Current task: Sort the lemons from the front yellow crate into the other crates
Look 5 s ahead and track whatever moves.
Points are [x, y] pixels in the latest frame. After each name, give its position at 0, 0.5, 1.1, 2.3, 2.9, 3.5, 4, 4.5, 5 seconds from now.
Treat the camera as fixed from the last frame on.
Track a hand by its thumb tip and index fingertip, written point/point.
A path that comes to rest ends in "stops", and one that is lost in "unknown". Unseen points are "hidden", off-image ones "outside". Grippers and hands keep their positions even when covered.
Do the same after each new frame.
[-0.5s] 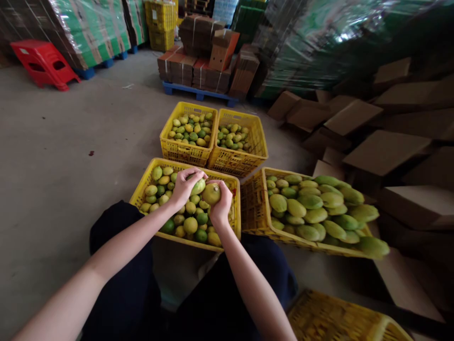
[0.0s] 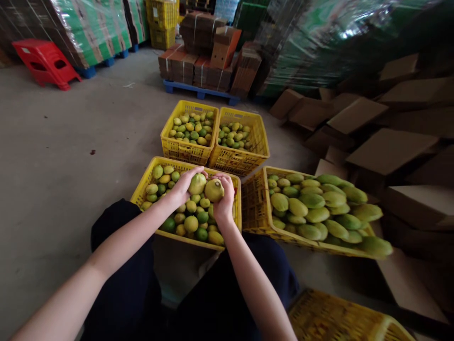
green lemon: [197, 184] [204, 182] [203, 182] [200, 169] [190, 165] [181, 172] [194, 180] stops
yellow lemon: [216, 189] [221, 187] [223, 179] [223, 178] [211, 171] [219, 188] [221, 188] [218, 190] [218, 191]
left hand: [207, 165]/[205, 175] [209, 174]/[211, 175] [206, 164]/[206, 190] [202, 184]/[199, 159] [182, 159]/[186, 159] [179, 161]/[189, 162] [192, 168]/[198, 159] stops

